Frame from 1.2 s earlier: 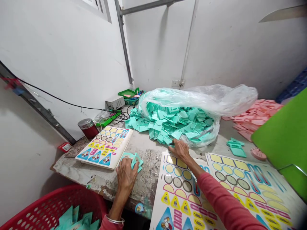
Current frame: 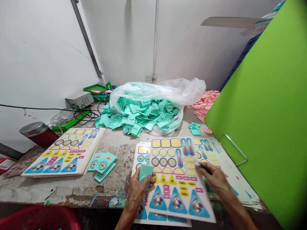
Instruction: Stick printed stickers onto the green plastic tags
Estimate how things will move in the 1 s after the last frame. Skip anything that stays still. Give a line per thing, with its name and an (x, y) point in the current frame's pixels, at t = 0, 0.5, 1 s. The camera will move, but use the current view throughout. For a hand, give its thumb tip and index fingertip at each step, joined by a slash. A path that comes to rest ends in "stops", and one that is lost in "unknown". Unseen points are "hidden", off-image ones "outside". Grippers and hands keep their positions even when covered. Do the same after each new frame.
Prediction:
plain green plastic tag: (145, 174) (151, 175) (166, 179)
metal tweezers: hidden (223, 156) (181, 176)
left hand: (153, 173)/(152, 172) (156, 169)/(156, 172) (169, 171)/(169, 175)

